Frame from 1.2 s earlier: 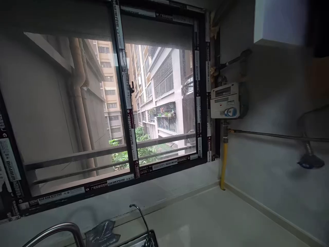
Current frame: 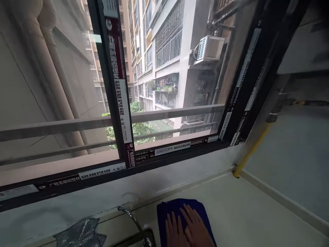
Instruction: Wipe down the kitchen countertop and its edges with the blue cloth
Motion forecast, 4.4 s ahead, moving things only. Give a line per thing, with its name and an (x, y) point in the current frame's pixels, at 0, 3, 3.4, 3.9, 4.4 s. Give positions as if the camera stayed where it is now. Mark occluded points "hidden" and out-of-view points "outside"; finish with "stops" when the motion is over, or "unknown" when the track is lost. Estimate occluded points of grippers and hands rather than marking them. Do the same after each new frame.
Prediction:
blue cleaning cloth: (185, 221) hidden hidden outside outside

